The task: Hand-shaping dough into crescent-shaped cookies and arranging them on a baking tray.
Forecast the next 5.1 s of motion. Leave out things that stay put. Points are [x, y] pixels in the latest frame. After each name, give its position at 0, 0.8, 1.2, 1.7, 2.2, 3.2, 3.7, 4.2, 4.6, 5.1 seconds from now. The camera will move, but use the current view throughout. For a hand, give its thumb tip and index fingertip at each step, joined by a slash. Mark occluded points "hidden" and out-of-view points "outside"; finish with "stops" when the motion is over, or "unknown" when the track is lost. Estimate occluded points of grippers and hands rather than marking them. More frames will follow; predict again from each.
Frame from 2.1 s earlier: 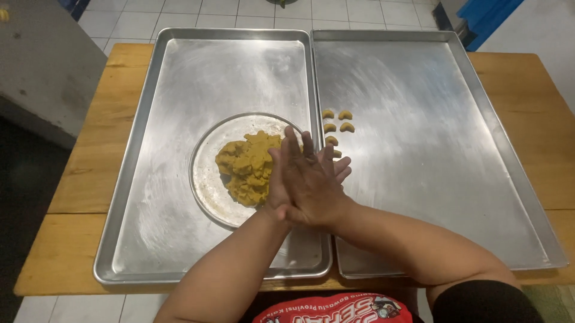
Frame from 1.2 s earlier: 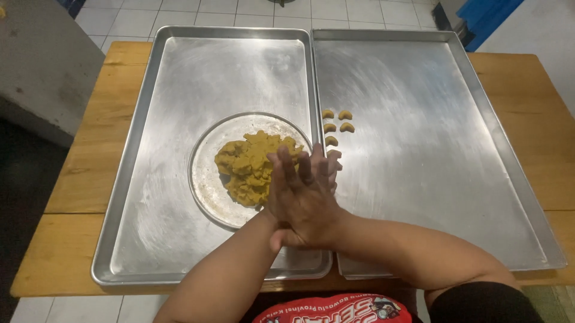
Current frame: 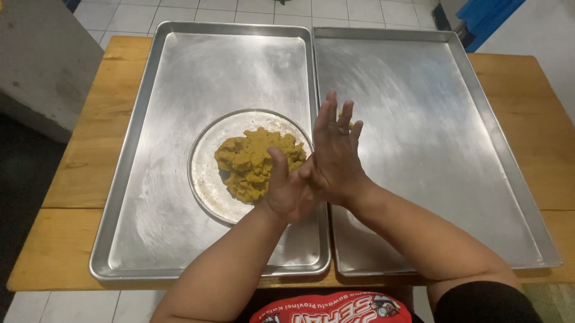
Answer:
left hand: [255, 148]/[342, 137] [254, 146]/[326, 133] [257, 151]/[325, 136] [253, 157]/[315, 130] [251, 155]/[317, 125] [249, 154]/[336, 124] [246, 145]/[324, 143] [247, 143]/[333, 127] stops
right hand: [295, 183]/[318, 109] [281, 220]/[299, 138] [272, 245]/[282, 149] [289, 204]/[312, 121] [291, 177]/[320, 112] [298, 153]/[329, 102] [312, 156]/[322, 103] [287, 168]/[313, 111] [284, 176]/[311, 113] [289, 167]/[318, 108]

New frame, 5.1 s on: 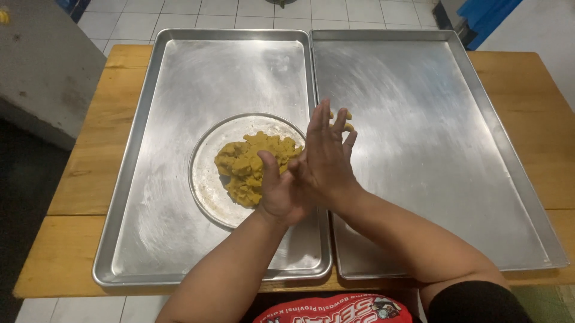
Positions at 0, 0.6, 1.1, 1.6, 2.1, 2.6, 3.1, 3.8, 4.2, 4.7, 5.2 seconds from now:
small yellow dough piece: hidden [302, 181] [297, 180] [326, 164] [328, 162] [339, 170] [360, 164] [347, 141] stops
left hand: [249, 150]/[332, 130] [251, 147]/[322, 138] [248, 150]/[304, 131] [324, 164]/[331, 146] [327, 169]/[328, 150] [337, 179]/[334, 157] [344, 173]/[342, 149] [335, 156]/[337, 142] [335, 157]/[339, 144] [334, 158]/[340, 145] [322, 157]/[329, 131]
right hand: [288, 169]/[316, 110] [305, 152]/[329, 98] [292, 189]/[295, 176] [330, 169]/[324, 161] [332, 168]/[328, 158] [343, 177]/[338, 165] [366, 165]/[362, 157] [351, 142]/[348, 137] [356, 144]/[351, 133] [357, 145]/[353, 140] [362, 143]/[359, 135]

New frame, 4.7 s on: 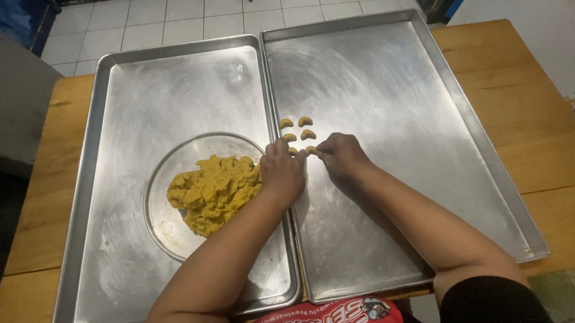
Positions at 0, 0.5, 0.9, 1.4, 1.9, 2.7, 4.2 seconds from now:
small yellow dough piece: hidden hidden hidden hidden [235, 178] [198, 217] [193, 211]
left hand: [297, 171]/[303, 155] [278, 176]/[282, 147] [201, 178]/[204, 160] [189, 182]/[188, 161] [200, 183]/[198, 163] [172, 181]/[230, 167] [113, 200]/[192, 155]
right hand: [319, 153]/[316, 148] [323, 152]/[319, 144] [276, 184]/[264, 179] [223, 201]/[209, 189] [231, 184]/[231, 176] [198, 221]/[185, 216] [232, 168]/[222, 176]

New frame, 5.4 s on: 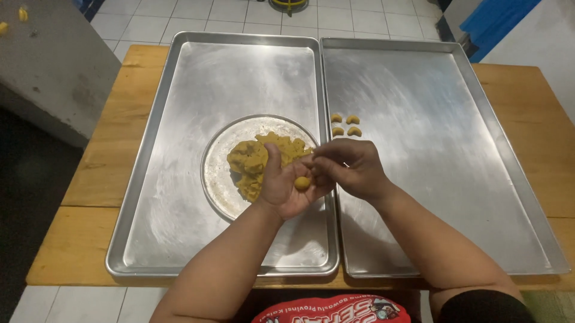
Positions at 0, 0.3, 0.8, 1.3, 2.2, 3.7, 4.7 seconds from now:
small yellow dough piece: [302, 182] [294, 177] [281, 169] [267, 160] hidden hidden hidden
left hand: [261, 145]/[328, 152] [272, 140]/[320, 141] [254, 126]/[264, 120] [210, 134]/[275, 110] [262, 197]/[281, 149] [270, 148]/[349, 153] [271, 227]/[285, 145]
right hand: [316, 162]/[309, 150] [298, 181]/[290, 174] [299, 135]/[294, 130] [300, 176]/[301, 173] [280, 218]/[276, 150] [292, 195]/[314, 124] [289, 207]/[309, 133]

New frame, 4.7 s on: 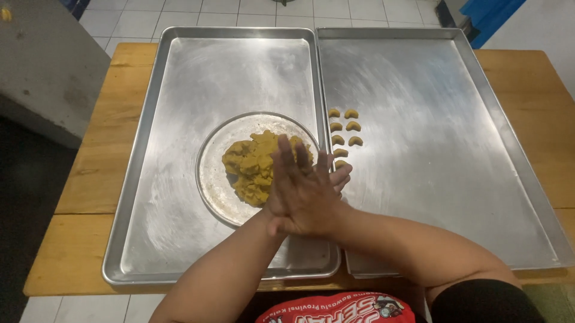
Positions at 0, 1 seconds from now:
left hand: [268, 232]/[279, 145] [255, 147]/[315, 134]
right hand: [287, 209]/[305, 131] [276, 234]/[284, 150]

